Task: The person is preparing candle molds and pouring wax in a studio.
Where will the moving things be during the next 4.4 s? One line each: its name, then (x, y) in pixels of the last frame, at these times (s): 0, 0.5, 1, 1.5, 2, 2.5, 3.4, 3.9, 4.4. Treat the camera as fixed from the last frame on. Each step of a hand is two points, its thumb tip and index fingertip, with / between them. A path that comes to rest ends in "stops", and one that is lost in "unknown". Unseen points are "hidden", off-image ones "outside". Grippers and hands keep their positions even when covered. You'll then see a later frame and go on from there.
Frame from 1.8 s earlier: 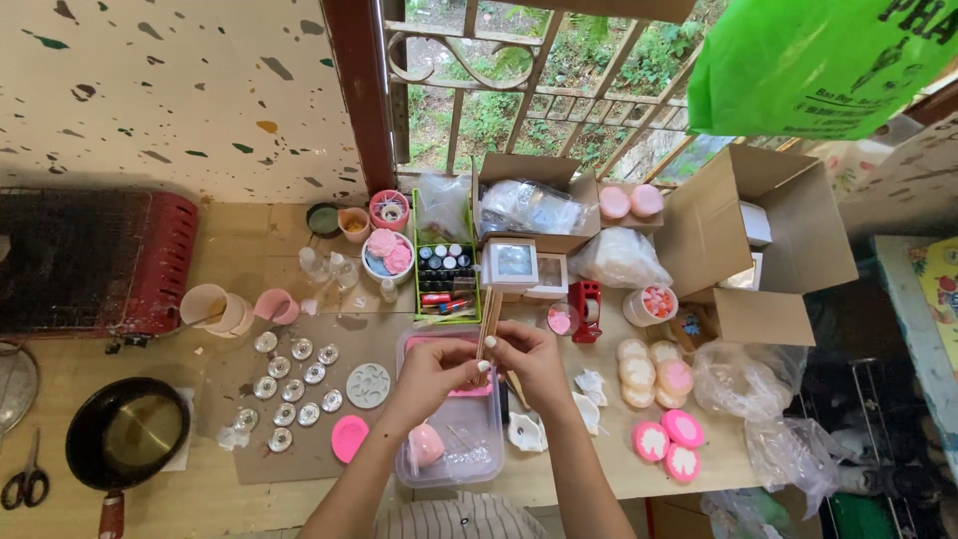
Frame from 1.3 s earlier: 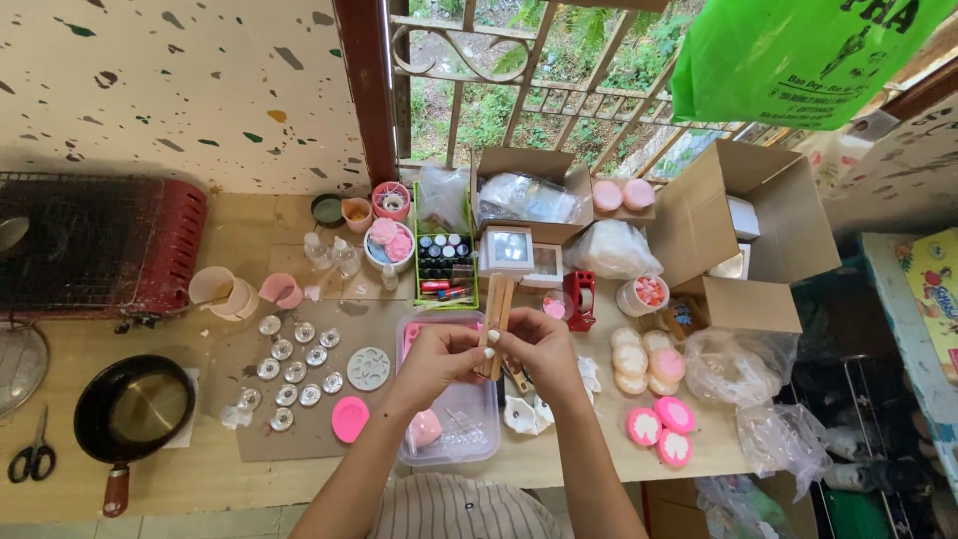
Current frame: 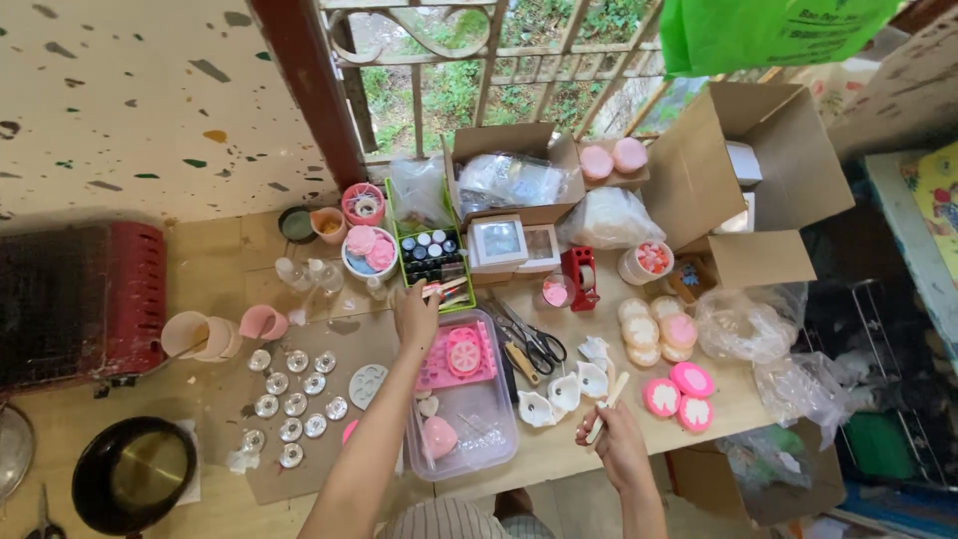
wooden wick-holder stick: (606, 407) (556, 399) (609, 408) (618, 394) (600, 390) (596, 383) (590, 378) (587, 373) (577, 369)
wooden wick-holder stick: (606, 407) (550, 390) (577, 394) (581, 405) (579, 404) (576, 398) (574, 397) (575, 396) (562, 406)
wooden wick-holder stick: (606, 407) (550, 390) (574, 396) (578, 407) (575, 407) (571, 401) (569, 399) (570, 399) (557, 407)
left hand: (437, 294)/(428, 283) (549, 384)/(567, 385) (582, 384)/(592, 385) (578, 391)/(588, 396) (572, 388)/(582, 392) (569, 385)/(579, 389) (566, 384)/(576, 387) (566, 381)/(576, 385) (555, 394)/(567, 390)
right hand: (602, 403)/(593, 401) (569, 407)/(565, 390) (629, 428)/(617, 416) (639, 408)/(630, 396) (622, 399)/(616, 392) (620, 395)/(616, 386) (613, 387)/(611, 380) (611, 382)/(607, 375) (598, 376)/(598, 369)

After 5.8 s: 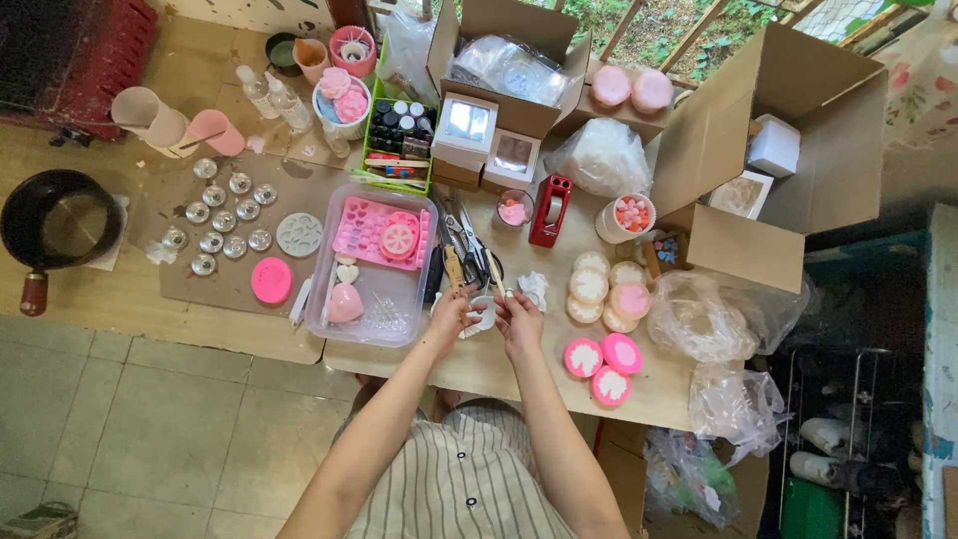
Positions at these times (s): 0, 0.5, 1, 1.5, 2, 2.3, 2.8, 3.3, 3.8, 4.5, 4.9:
wooden wick-holder stick: (498, 280) (490, 277) (488, 287) (492, 295) (491, 297) (490, 299) (491, 321) (469, 313) stops
wooden wick-holder stick: (455, 279) (456, 277) (456, 277) (455, 277) (454, 276) (453, 275) (450, 301) (458, 318) (464, 311) (444, 305) (444, 307)
left hand: (466, 303)/(471, 287) (477, 297)/(485, 289) (474, 303)/(484, 295) (474, 304)/(485, 299) (472, 301)/(481, 297) (472, 301)/(480, 295) (451, 297)/(467, 304) (451, 311)/(473, 307) (432, 338)/(436, 318) (440, 335)/(450, 311) (440, 332)/(449, 309)
right hand: (510, 296)/(509, 291) (508, 299)/(506, 292) (508, 308)/(505, 301) (511, 315)/(509, 307) (510, 317)/(507, 309) (506, 318)/(504, 310) (498, 330)/(501, 329) (477, 338)/(468, 343) (479, 329)/(477, 322) (465, 328)/(464, 323) (467, 331)/(465, 325)

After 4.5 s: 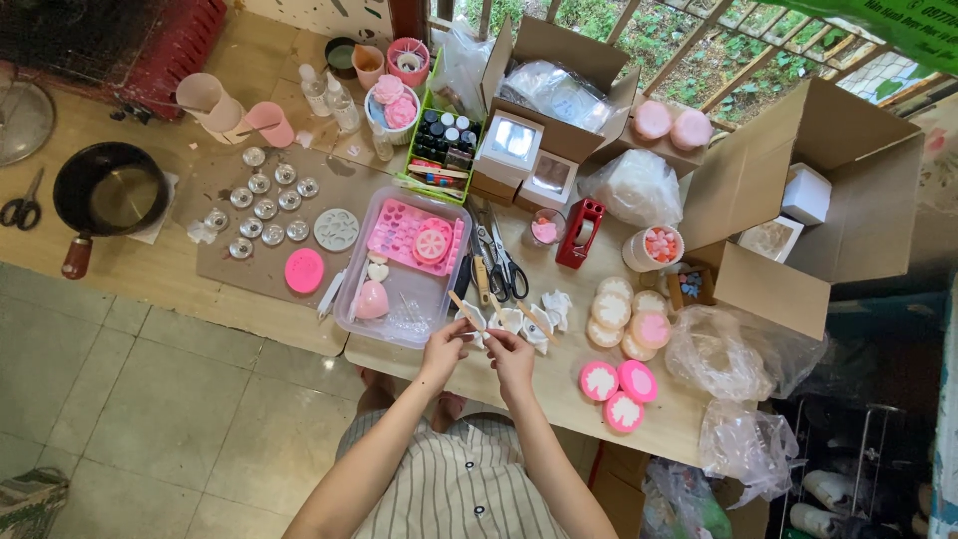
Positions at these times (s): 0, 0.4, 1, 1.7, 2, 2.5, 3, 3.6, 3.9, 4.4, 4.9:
white flower-shaped candle cup: (469, 317) (469, 317) (469, 317) (469, 317) (469, 317) (469, 317) (469, 317) (473, 328) (469, 326) (462, 327) (455, 331)
white flower-shaped candle cup: (536, 329) (536, 329) (536, 329) (536, 329) (536, 329) (536, 329) (536, 329) (538, 330) (540, 329) (546, 346) (546, 351)
wooden wick-holder stick: (537, 322) (537, 322) (537, 322) (537, 322) (537, 322) (537, 322) (537, 322) (542, 327) (541, 326) (550, 343) (550, 346)
wooden wick-holder stick: (467, 311) (467, 313) (468, 317) (471, 320) (463, 323) (466, 324) (465, 325) (470, 325) stops
left hand: (460, 340)/(472, 318) (460, 338)/(470, 316) (462, 340)/(472, 320) (460, 343)/(470, 321) (461, 345)/(471, 321) (454, 343)/(455, 323) (449, 351)/(454, 324) (474, 356)/(452, 322) (487, 353)/(455, 311) (490, 347)/(451, 311) (486, 358)/(443, 312)
right hand: (486, 336)/(485, 331) (488, 340)/(486, 333) (488, 342)/(487, 336) (498, 335)/(496, 329) (494, 340)/(492, 332) (491, 342)/(491, 334) (489, 351)/(495, 343) (539, 358)/(561, 347) (534, 350)/(551, 347) (540, 361)/(555, 360) (541, 371)/(570, 364)

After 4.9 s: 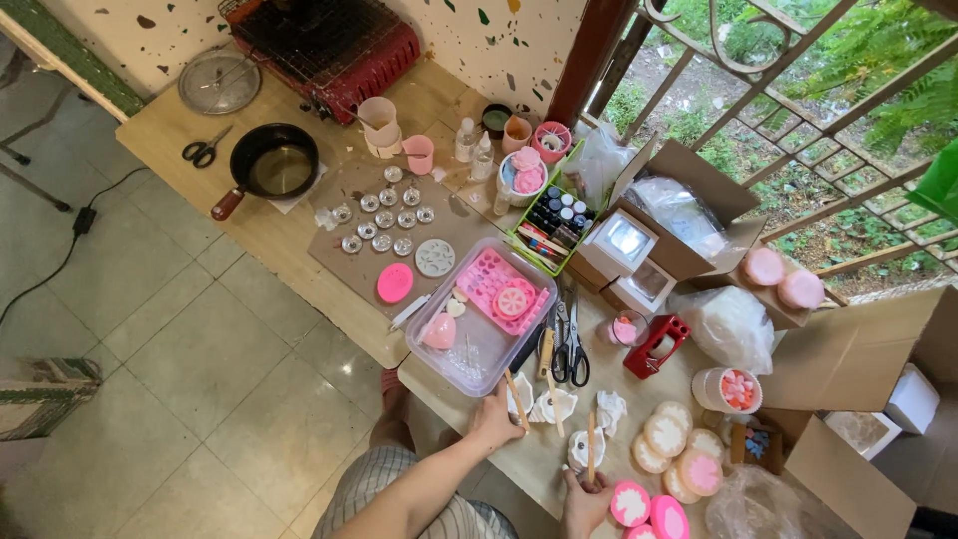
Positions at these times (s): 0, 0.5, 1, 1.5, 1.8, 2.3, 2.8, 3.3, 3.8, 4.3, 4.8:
white flower-shaped candle cup: (518, 395) (517, 392) (519, 394) (520, 397) (525, 394) (527, 391) (532, 389) (530, 391) (485, 405) (349, 303) (286, 223)
wooden wick-holder stick: (516, 400) (514, 394) (514, 394) (516, 396) (520, 390) (514, 384) (519, 376) (520, 382) (481, 390) (352, 299) (297, 235)
left hand: (523, 431)/(499, 370) (516, 429)/(500, 369) (505, 441)/(489, 389) (515, 433)/(498, 377) (528, 419)/(517, 377) (524, 398)/(508, 374) (537, 410)/(517, 377) (529, 411)/(517, 375) (488, 429)/(481, 379) (364, 334)/(350, 291) (294, 265)/(298, 228)
right hand: (568, 467)/(598, 472) (571, 513)/(580, 511) (542, 414)/(588, 396) (542, 407)/(594, 379) (542, 423)/(597, 391) (543, 429)/(596, 406) (561, 514)/(586, 497) (573, 475)/(608, 468) (572, 460)/(598, 450) (589, 481)/(619, 486) (412, 267)/(425, 254)

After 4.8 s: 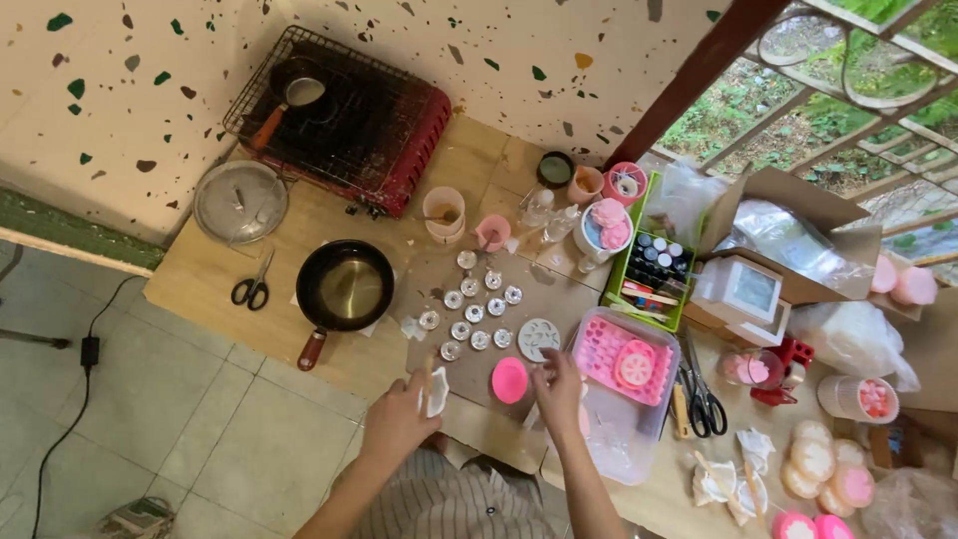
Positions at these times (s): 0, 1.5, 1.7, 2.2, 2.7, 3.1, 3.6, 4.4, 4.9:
white flower-shaped candle cup: (434, 392) (307, 398) (309, 400) (302, 405) (313, 399) (315, 400) (301, 414) stops
wooden wick-holder stick: (425, 383) (298, 393) (300, 394) (293, 399) (303, 393) (306, 396) (291, 410) stops
small metal tealight tin: (461, 331) (461, 331) (461, 331) (461, 331) (461, 331) (461, 331) (440, 316) (438, 297) (438, 297)
small metal tealight tin: (503, 338) (503, 338) (503, 338) (503, 338) (503, 338) (503, 338) (503, 338) (480, 311) (489, 324)
left hand: (436, 419)/(423, 374) (328, 414)/(292, 387) (328, 414)/(294, 387) (322, 421)/(289, 393) (331, 416)/(296, 388) (332, 416)/(299, 389) (322, 427)/(288, 403) (313, 431)/(278, 410) (318, 433)/(283, 410)
right hand: (537, 369)/(545, 351) (455, 293)/(458, 278) (462, 309)/(462, 291) (480, 305)/(484, 281) (494, 309)/(497, 288) (464, 336)/(469, 315) (445, 325)/(451, 297) (482, 326)/(485, 300) (494, 343)/(493, 318)

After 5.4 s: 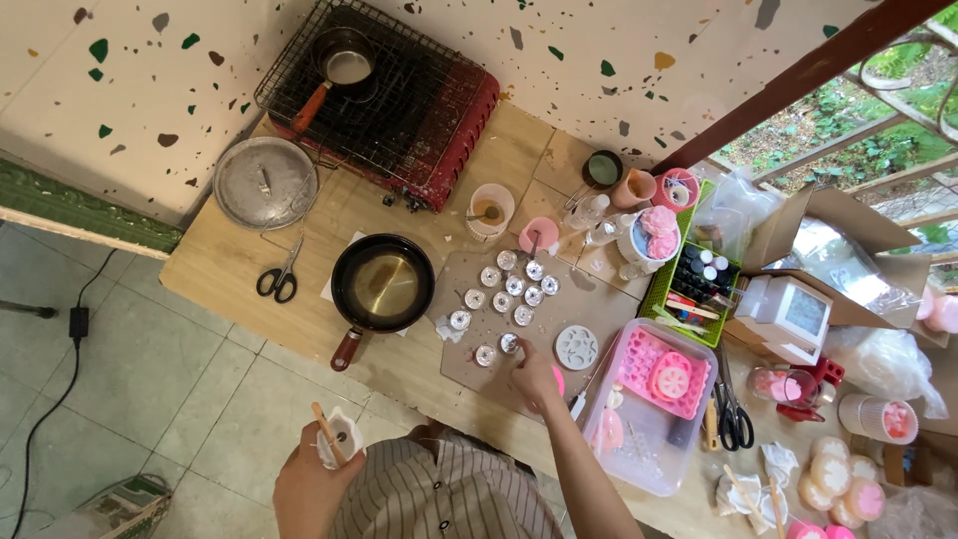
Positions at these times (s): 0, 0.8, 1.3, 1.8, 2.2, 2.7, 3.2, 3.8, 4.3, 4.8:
white flower-shaped candle cup: (340, 437) (339, 442) (339, 445) (343, 442) (332, 466) (449, 409) (495, 396) (438, 408) (561, 367) (578, 375)
wooden wick-holder stick: (328, 434) (326, 439) (328, 442) (332, 438) (321, 462) (438, 408) (488, 389) (431, 407) (552, 356) (568, 366)
round pink silicone mold: (554, 382) (554, 382) (554, 382) (554, 382) (554, 382) (548, 382) (549, 373) (576, 328) (596, 338) (596, 338)
round gray silicone mold: (576, 347) (576, 347) (576, 347) (576, 347) (576, 347) (576, 347) (576, 347) (590, 294) stops
small metal tealight tin: (485, 355) (486, 352) (495, 322) stops
small metal tealight tin: (460, 320) (460, 320) (460, 320) (460, 320) (441, 312) (469, 317) stops
left hand: (363, 454)/(322, 427) (364, 458)/(323, 434) (363, 460)/(322, 436) (369, 460)/(327, 434) (356, 486)/(313, 455) (453, 435)/(436, 388) (499, 420)/(488, 379) (452, 431)/(429, 391) (568, 390)/(548, 338) (592, 402)/(570, 352)
right hand: (519, 368)/(517, 338) (494, 369)/(491, 342) (465, 357)/(466, 323) (463, 333)/(467, 308) (438, 327)/(445, 308) (530, 373)/(550, 364) (531, 379)/(570, 366) (562, 325)/(594, 326) (606, 405)/(623, 394) outside

